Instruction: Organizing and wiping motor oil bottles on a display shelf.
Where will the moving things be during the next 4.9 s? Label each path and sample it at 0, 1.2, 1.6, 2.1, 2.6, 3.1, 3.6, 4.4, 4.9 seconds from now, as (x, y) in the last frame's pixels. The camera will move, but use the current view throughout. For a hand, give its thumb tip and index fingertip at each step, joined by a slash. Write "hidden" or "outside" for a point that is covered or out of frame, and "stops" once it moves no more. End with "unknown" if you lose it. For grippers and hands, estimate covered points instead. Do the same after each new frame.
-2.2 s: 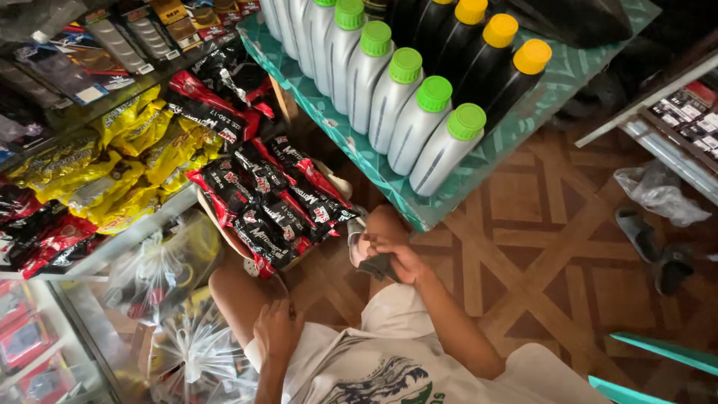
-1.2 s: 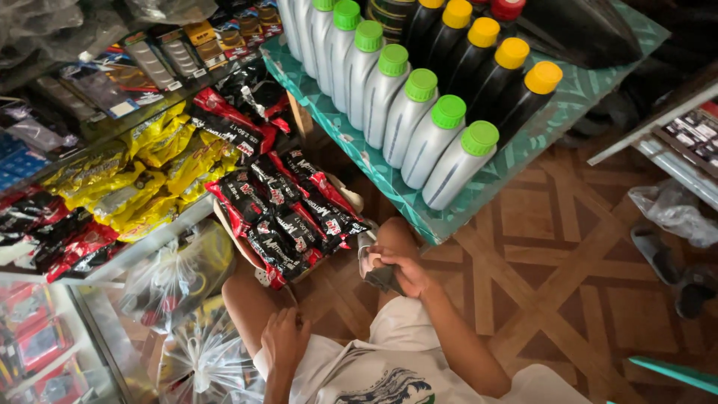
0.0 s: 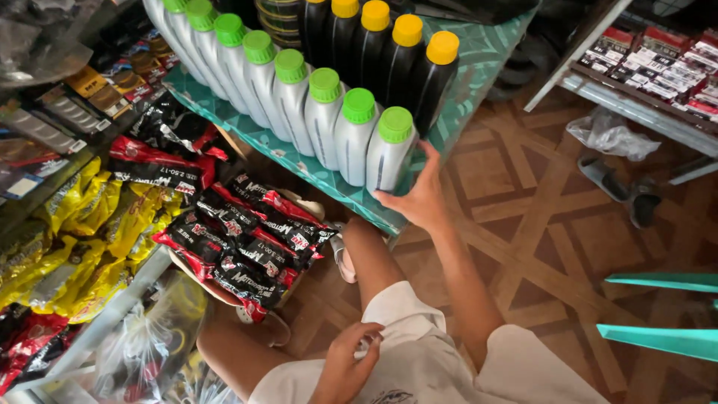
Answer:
silver oil bottle with light green cap: (389, 154) (306, 338) (309, 351) (297, 346) (296, 349) (293, 322) (327, 318) (446, 293) (392, 302)
small dark wiping cloth: hidden hidden (334, 309) (370, 308) (402, 308) (430, 307) (537, 259) hidden hidden
left hand: (377, 346)/(382, 332) (301, 359)/(317, 344) (295, 381)/(311, 351) (283, 373)/(302, 343) (280, 377)/(291, 345) (279, 343)/(284, 317) (333, 329)/(343, 305) (424, 290)/(437, 283) unknown
right hand: (378, 194)/(422, 143) (329, 381)/(337, 329) (345, 284)/(334, 275) (296, 399)/(279, 354) (304, 383)/(279, 361) (437, 312)/(415, 303) (524, 262)/(528, 252) (604, 353)/(602, 359) (508, 183)/(528, 182)

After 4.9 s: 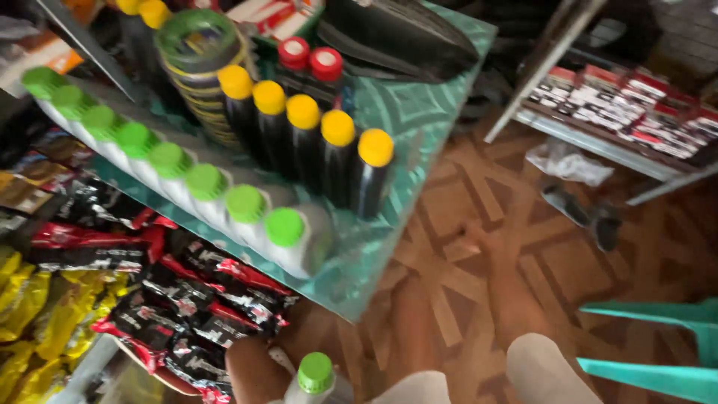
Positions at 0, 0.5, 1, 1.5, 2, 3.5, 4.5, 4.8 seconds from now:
silver oil bottle with light green cap: (370, 377) (318, 390) (354, 367) (358, 316) (346, 332) (369, 261) (368, 257) (377, 260)
small dark wiping cloth: hidden (479, 264) (465, 296) hidden hidden hidden hidden hidden
right hand: (468, 229)/(488, 224) (466, 255)/(466, 249) (464, 310)/(466, 272) outside/(372, 352) outside/(353, 382) (350, 333)/(371, 276) (336, 365)/(353, 316) (359, 343)/(385, 295)

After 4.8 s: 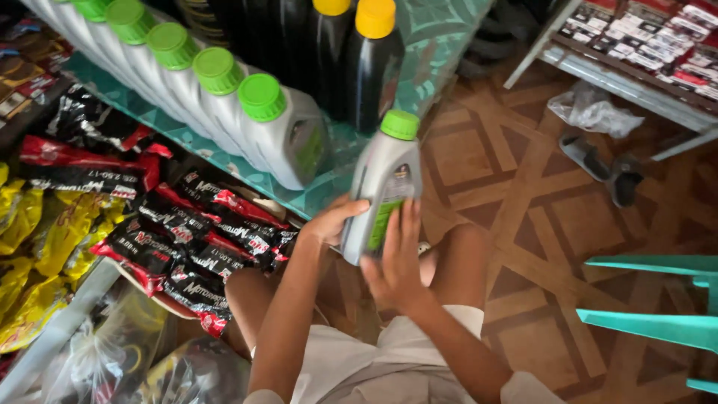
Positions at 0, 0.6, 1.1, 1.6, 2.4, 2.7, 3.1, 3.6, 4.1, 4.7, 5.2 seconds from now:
silver oil bottle with light green cap: (384, 186) (378, 188) (370, 192) (371, 191) (389, 191) (374, 192) (368, 182) (364, 186) (348, 190) (349, 187) (359, 187)
small dark wiping cloth: hidden hidden hidden hidden (384, 229) (413, 146) (408, 172) (402, 200) (380, 195) (381, 202) hidden
left hand: (369, 205)/(370, 194) (360, 206)/(361, 202) (354, 213)/(363, 200) (358, 199)/(365, 208) (370, 217)/(375, 195) (368, 217)/(369, 192) (360, 213)/(356, 183) (370, 241)/(366, 180) (366, 228)/(343, 171) (371, 219)/(327, 160) (392, 203)/(330, 145)
right hand: (359, 257)/(391, 210) (352, 254)/(375, 204) (336, 279)/(350, 232) (376, 204)/(369, 165) (343, 273)/(356, 229) (353, 238)/(390, 168) (351, 274)/(380, 224) (351, 257)/(413, 174) (333, 241)/(377, 160) (356, 237)/(385, 156) (362, 239)/(393, 169)

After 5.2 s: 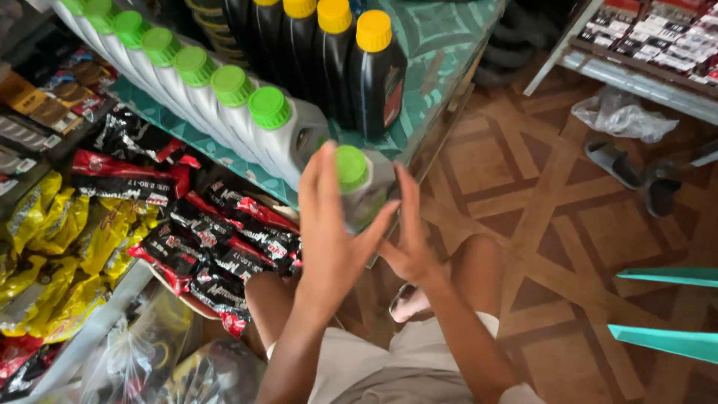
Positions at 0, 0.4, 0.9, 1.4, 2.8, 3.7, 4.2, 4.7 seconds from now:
silver oil bottle with light green cap: (362, 186) (360, 177) (349, 164) (367, 167) (353, 148) (349, 140) (346, 154) (357, 139)
left hand: (393, 202)/(331, 145) (393, 184)/(355, 145) (375, 158)/(353, 133) (388, 159)/(363, 128) (361, 119)/(351, 100) (378, 121)/(348, 100) (367, 129)/(346, 94) (383, 122)/(354, 82)
right hand: (368, 237)/(397, 169) (360, 234)/(392, 168) (346, 235)/(383, 149) (351, 242)/(400, 182) (338, 221)/(375, 155) (324, 242)/(360, 192) (329, 224)/(372, 148) (350, 201)/(385, 141)

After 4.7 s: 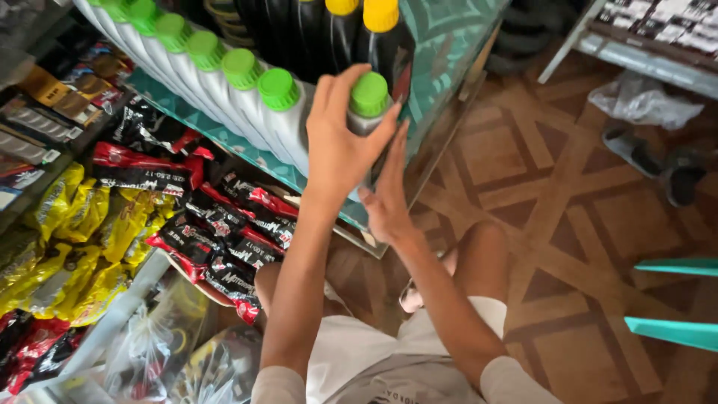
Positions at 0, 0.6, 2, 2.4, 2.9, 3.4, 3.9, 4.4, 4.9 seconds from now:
silver oil bottle with light green cap: (368, 126) (372, 120) (376, 133) (362, 133) (360, 124) (353, 140) (345, 144) (355, 144) (353, 161)
left hand: (394, 108)/(366, 68) (399, 91)/(361, 65) (397, 116)/(376, 81) (383, 106)/(369, 80) (381, 111)/(355, 72) (378, 119)/(349, 97) (381, 132)/(343, 110) (383, 138)/(348, 110) (388, 167)/(332, 122)
right hand: (361, 187)/(396, 129) (359, 203)/(395, 148) (364, 201)/(399, 133) (352, 205)/(385, 154) (359, 199)/(379, 127) (358, 193)/(386, 141) (362, 167)/(358, 101) (388, 142)/(376, 113) (405, 200)/(341, 120)

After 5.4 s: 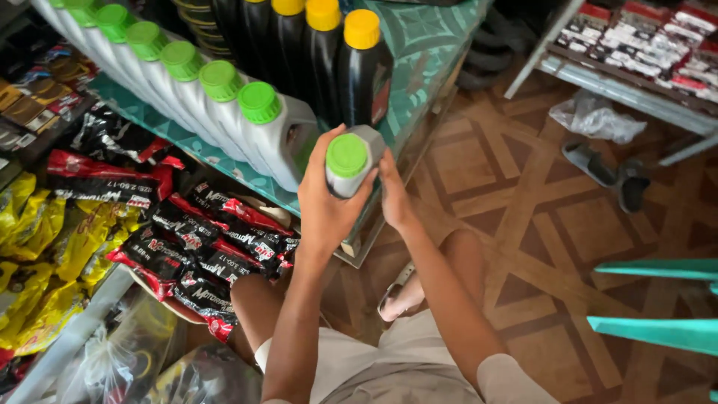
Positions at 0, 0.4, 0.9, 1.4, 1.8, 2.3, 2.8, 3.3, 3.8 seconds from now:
silver oil bottle with light green cap: (353, 163) (361, 201) (358, 217) (347, 177) (358, 175) (333, 168) (330, 161) stops
small dark wiping cloth: hidden hidden (407, 209) (351, 165) hidden hidden hidden hidden hidden
left hand: (378, 175)/(337, 129) (389, 216)/(337, 191) (388, 227)/(333, 184) (366, 191)/(326, 154) (376, 209)/(323, 168) (339, 226)/(305, 211) (336, 225)/(279, 202) (339, 218)/(268, 193) (342, 212)/(267, 183)
right hand: (379, 156)/(372, 137) (380, 232)/(375, 211) (401, 213)/(400, 178) (336, 191)/(327, 144) (346, 200)/(371, 133) (318, 225)/(353, 169) (316, 223)/(344, 156) (348, 191)/(342, 144) (368, 134)/(323, 144)

